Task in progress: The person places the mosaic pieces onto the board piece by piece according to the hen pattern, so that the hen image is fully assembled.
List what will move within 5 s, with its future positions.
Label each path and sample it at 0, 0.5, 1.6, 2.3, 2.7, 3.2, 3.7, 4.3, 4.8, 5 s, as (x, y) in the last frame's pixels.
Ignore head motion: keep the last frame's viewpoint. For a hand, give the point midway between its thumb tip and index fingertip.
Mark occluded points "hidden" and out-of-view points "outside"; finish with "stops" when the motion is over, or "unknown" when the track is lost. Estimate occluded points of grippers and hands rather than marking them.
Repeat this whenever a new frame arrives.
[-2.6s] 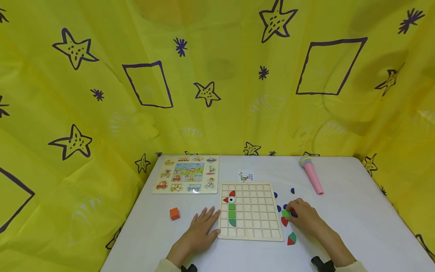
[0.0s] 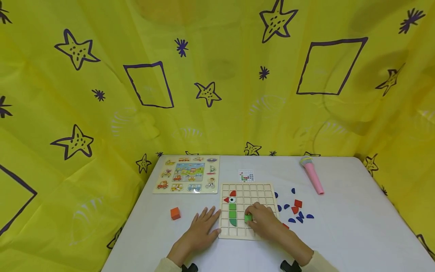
dark green quarter-circle tile: (293, 237) (293, 237) hidden (294, 237) (301, 231) (301, 229) (295, 222) (269, 218) (252, 221) (251, 222)
right hand: (249, 221) (244, 227) (269, 218) (295, 239) (301, 234) (302, 231) (296, 225) (271, 221) (253, 226) (251, 227)

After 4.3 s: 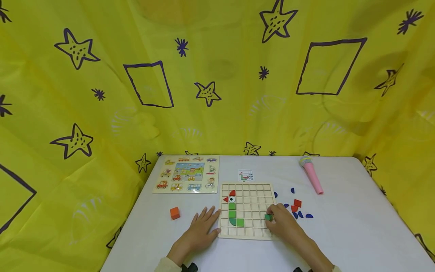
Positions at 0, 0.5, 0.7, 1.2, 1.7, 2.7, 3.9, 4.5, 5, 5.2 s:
dark green quarter-circle tile: (268, 218) (252, 221) (250, 222) stops
right hand: (271, 220) (253, 226) (251, 226) (251, 227) (253, 225) (297, 209) (294, 211) (291, 211) (295, 209) (296, 211)

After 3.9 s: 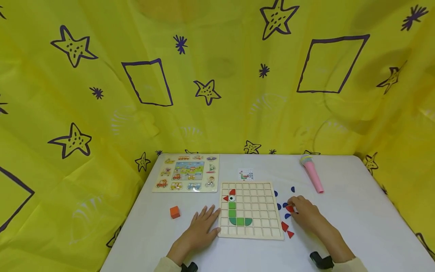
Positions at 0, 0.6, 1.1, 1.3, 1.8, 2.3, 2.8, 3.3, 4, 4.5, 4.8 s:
red quarter-circle tile: (290, 209) (289, 206) (292, 207) (293, 208) (291, 208) (276, 205) (292, 209) (293, 207) (292, 208) (274, 203) (255, 207)
right hand: (294, 210) (291, 211) (295, 208) (297, 210) (294, 211) (280, 208) (294, 211) (294, 210) (295, 211) (276, 206) (256, 210)

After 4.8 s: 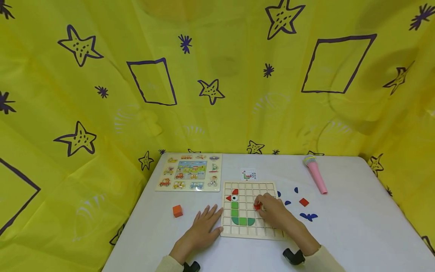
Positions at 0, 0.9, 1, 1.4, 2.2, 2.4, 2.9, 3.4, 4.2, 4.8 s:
red quarter-circle tile: (258, 207) (243, 210) stops
red square tile: (304, 202) (304, 202) (304, 202) (304, 202) (304, 201) (304, 201) (301, 201) (298, 199) (258, 210) (252, 213)
right hand: (259, 211) (244, 216) (244, 216) (245, 216) (298, 196) (309, 198) (303, 201) (300, 202) (259, 213) (254, 215)

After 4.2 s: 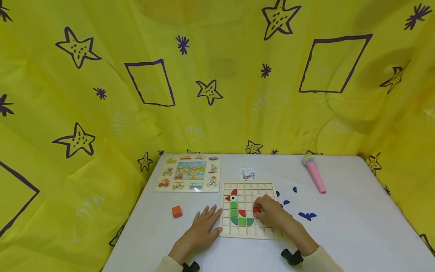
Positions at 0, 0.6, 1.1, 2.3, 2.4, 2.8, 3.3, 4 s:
right hand: (258, 213) (253, 215) (252, 215) (291, 228) (290, 228) (289, 224) stops

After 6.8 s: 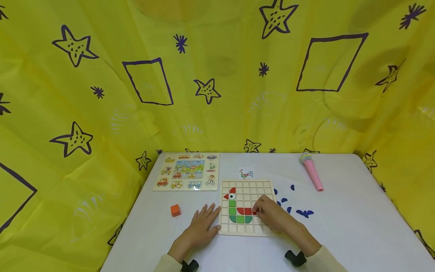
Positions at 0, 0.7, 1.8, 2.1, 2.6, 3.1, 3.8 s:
small red triangle tile: hidden (292, 232) (289, 226) (282, 224) (249, 226) (240, 227) (240, 229)
right hand: (259, 215) (292, 225) (291, 228) (284, 226) (253, 229) (244, 229) (242, 230)

